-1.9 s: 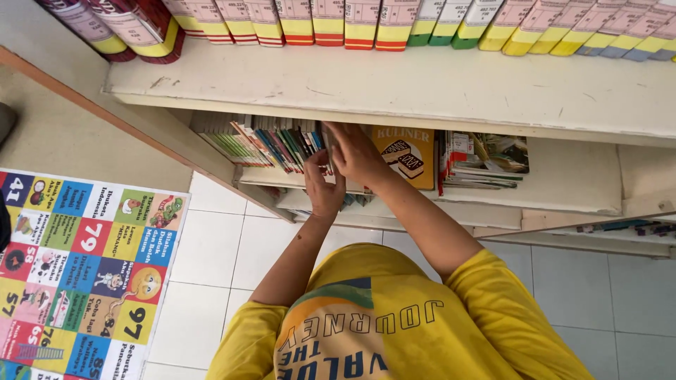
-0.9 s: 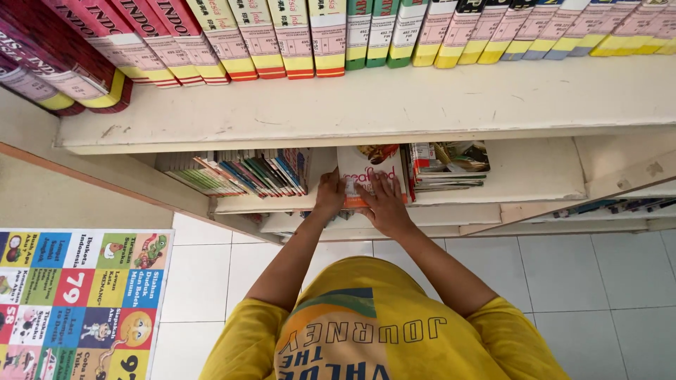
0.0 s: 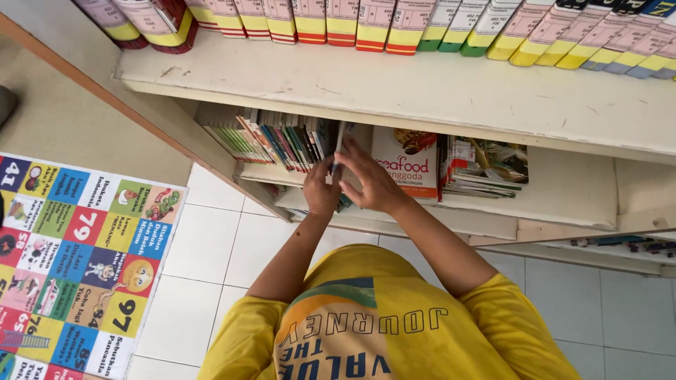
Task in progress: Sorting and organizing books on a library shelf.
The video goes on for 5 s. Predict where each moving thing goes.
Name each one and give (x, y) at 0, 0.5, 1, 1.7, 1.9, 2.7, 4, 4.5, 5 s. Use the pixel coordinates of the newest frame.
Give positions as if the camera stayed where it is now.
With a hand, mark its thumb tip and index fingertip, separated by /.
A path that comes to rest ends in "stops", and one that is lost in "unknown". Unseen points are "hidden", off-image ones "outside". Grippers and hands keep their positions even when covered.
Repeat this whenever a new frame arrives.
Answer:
blue and white Cepat Dapat Kerja book: (338, 151) (385, 171) (409, 163) (408, 157) (408, 157) hidden hidden hidden hidden
white book with red cover picture: hidden hidden hidden (323, 138) (337, 141) (403, 166) (417, 158) (417, 158) hidden
orange and black Teknik Elektro book: hidden hidden hidden hidden hidden hidden (326, 142) (365, 167) (412, 162)
left hand: (340, 168)/(334, 159) (352, 155)/(358, 157) (376, 157)/(375, 142) (334, 157)/(320, 150) (333, 161)/(332, 154) (370, 155)/(371, 142) (336, 159)/(314, 150) (321, 146)/(331, 144) (376, 151)/(372, 138)
right hand: (340, 182)/(334, 154) (368, 217)/(360, 197) (378, 198)/(385, 158) (325, 159)/(320, 122) (341, 186)/(337, 147) (384, 198)/(383, 176) (318, 166)/(315, 130) (358, 210)/(349, 197) (398, 189)/(394, 171)

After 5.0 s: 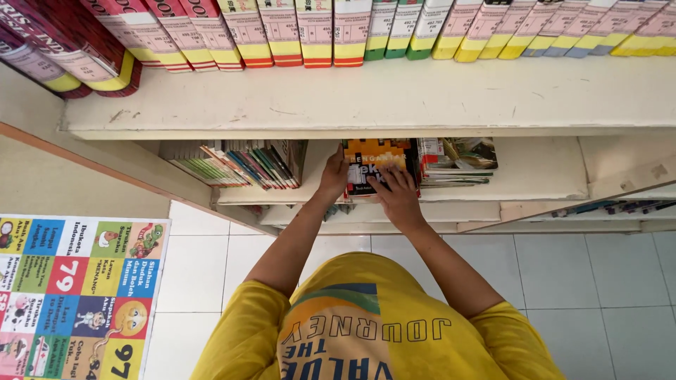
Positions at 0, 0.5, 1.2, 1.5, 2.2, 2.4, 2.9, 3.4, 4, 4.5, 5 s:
Gurami fish farming book: hidden (276, 159) (336, 174) (376, 166) (369, 161) (369, 161) (369, 161) hidden hidden hidden hidden
dark green book with sheep picture: hidden hidden hidden hidden (256, 163) (276, 164) (341, 177) (371, 166) (350, 165) (350, 165) hidden
brown Gizi Usia Lanjut book: hidden hidden hidden hidden hidden hidden hidden hidden (253, 164) (311, 188) (367, 166)
left hand: (347, 158)/(341, 145) (298, 181)/(289, 169) (311, 157)/(309, 149) (349, 157)/(348, 150) (295, 179)/(278, 171) (292, 174)/(286, 171) (303, 153)/(310, 152) (340, 159)/(338, 150) (278, 176)/(259, 169) (278, 172)/(284, 170) (337, 144)/(330, 140)
right hand: (373, 193)/(365, 176) (282, 178)/(275, 136) (343, 222)/(329, 208) (365, 188)/(358, 174) (274, 176)/(262, 142) (296, 199)/(281, 167) (344, 226)/(332, 204) (360, 194)/(357, 173) (261, 190)/(251, 154) (322, 260)/(306, 229) (365, 189)/(346, 176)

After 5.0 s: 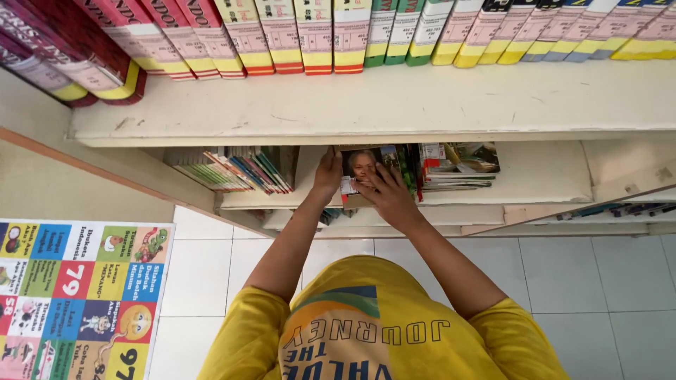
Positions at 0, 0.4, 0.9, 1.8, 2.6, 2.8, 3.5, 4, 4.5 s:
green book with white oyster mushrooms: hidden hidden (252, 169) (366, 177) (367, 172) (367, 172) (367, 172) hidden hidden
white and green Formulasi Steril book: hidden hidden hidden hidden (255, 172) (259, 176) (362, 173) (362, 167) (362, 167)
left hand: (341, 150)/(334, 146) (342, 157)/(340, 151) (282, 185)/(265, 177) (325, 161)/(324, 154) (283, 186)/(259, 182) (279, 190)/(270, 186) (335, 163)/(334, 147) (299, 189)/(287, 169) (264, 184)/(261, 187)
right hand: (369, 195)/(350, 183) (355, 202)/(361, 172) (266, 171)/(247, 144) (366, 194)/(350, 190) (263, 191)/(249, 157) (279, 226)/(259, 202) (366, 193)/(349, 183) (287, 188)/(272, 156) (268, 215)/(247, 186)

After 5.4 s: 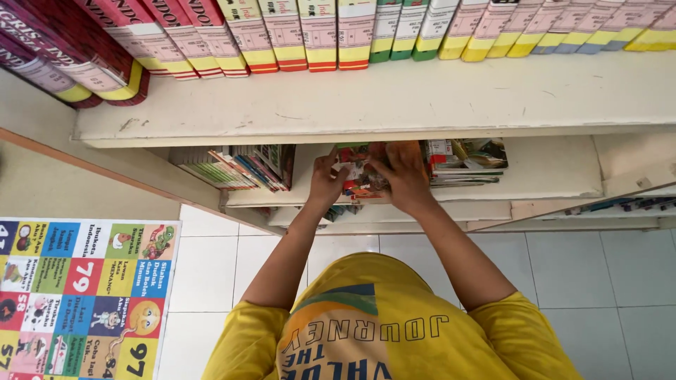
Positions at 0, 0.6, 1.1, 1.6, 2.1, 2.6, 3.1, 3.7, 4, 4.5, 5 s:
Masakan cookbook with green lettering: hidden (243, 169) (288, 184) (382, 169) (375, 167) (375, 167) (375, 167) hidden hidden hidden hidden
dark Jamur Merang book: hidden hidden hidden hidden (265, 165) (272, 183) (360, 173) (372, 165) (372, 165) (372, 165) hidden
yellow and red Pembibitan Itik book: hidden hidden hidden hidden hidden hidden (280, 165) (259, 165) (254, 171) (285, 189) (380, 170)
left hand: (347, 167)/(334, 147) (287, 185)/(269, 182) (261, 173)/(271, 178) (332, 168)/(334, 157) (284, 189)/(273, 179) (249, 189)/(254, 190) (327, 159)/(323, 156) (279, 176)/(255, 174) (268, 179)/(257, 175) (244, 175)/(251, 167) (348, 158)/(340, 141)
right hand: (380, 193)/(369, 159) (250, 188)/(236, 142) (311, 231)/(293, 218) (355, 208)/(349, 175) (271, 186)/(260, 140) (298, 239)/(270, 213) (358, 197)/(337, 189) (273, 193)/(260, 153) (270, 209)/(252, 175) (308, 229)/(293, 220) (368, 193)/(365, 176)

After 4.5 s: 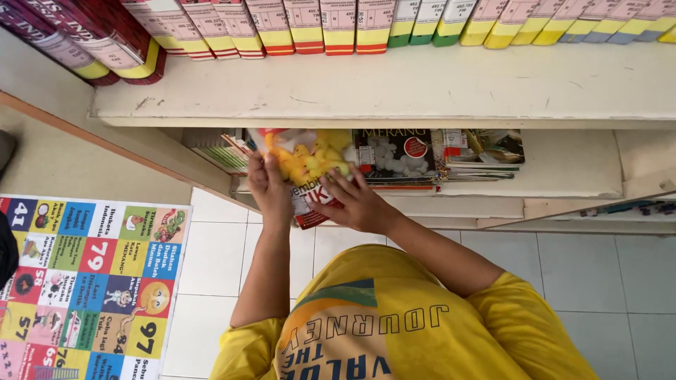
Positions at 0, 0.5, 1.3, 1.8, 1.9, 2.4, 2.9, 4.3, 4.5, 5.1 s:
yellow and red Pembibitan Itik book: (306, 171) (400, 159) (399, 153) (399, 153) (399, 153) hidden hidden hidden hidden hidden
white and blue Lele catfish book: hidden hidden (267, 157) (340, 169) (363, 166) (392, 158) (382, 152) hidden hidden hidden
white Penggemukan Domba book: hidden hidden hidden hidden hidden hidden (257, 151) (392, 150) stops
white and blue Lele catfish book: hidden hidden hidden hidden hidden hidden hidden hidden (259, 149) (291, 167)
left hand: (264, 157)/(272, 150) (366, 147)/(359, 130) (284, 172)/(268, 165) (293, 145)/(299, 144) (318, 135)/(311, 136) (342, 152)/(338, 136) (283, 165)/(262, 162) (301, 163)/(286, 154) (288, 161)/(265, 158) (248, 166)/(258, 169)
right hand: (324, 215)/(310, 204) (385, 183)/(383, 165) (276, 192)/(265, 164) (324, 234)/(315, 203) (337, 226)/(332, 193) (357, 177)/(362, 150) (266, 178)/(251, 137) (307, 169)/(303, 139) (262, 173)/(245, 130) (314, 219)/(300, 192)

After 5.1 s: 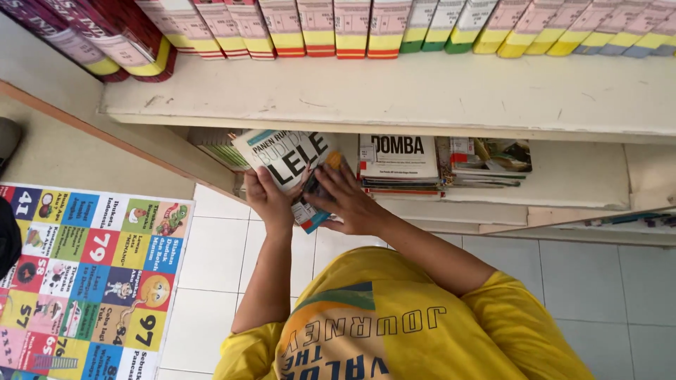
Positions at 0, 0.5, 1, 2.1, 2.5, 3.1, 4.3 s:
white and blue Lele catfish book: (297, 172) (404, 183) (424, 164) hidden hidden (412, 163) (398, 174)
blue and white Cepat Dapat Kerja book: hidden (333, 157) (313, 149) (411, 166) (399, 160) (344, 167) (255, 163)
left hand: (254, 170)/(264, 174) (370, 170)/(359, 147) (316, 159)/(313, 151) (394, 134)/(390, 131) (356, 162)/(346, 138) (299, 161)/(298, 154) (257, 174)/(241, 185)
right hand: (318, 224)/(305, 197) (426, 216)/(413, 203) (393, 189)/(394, 158) (421, 166)/(436, 139) (406, 151)/(413, 132) (344, 217)/(322, 177) (339, 169)/(364, 135)

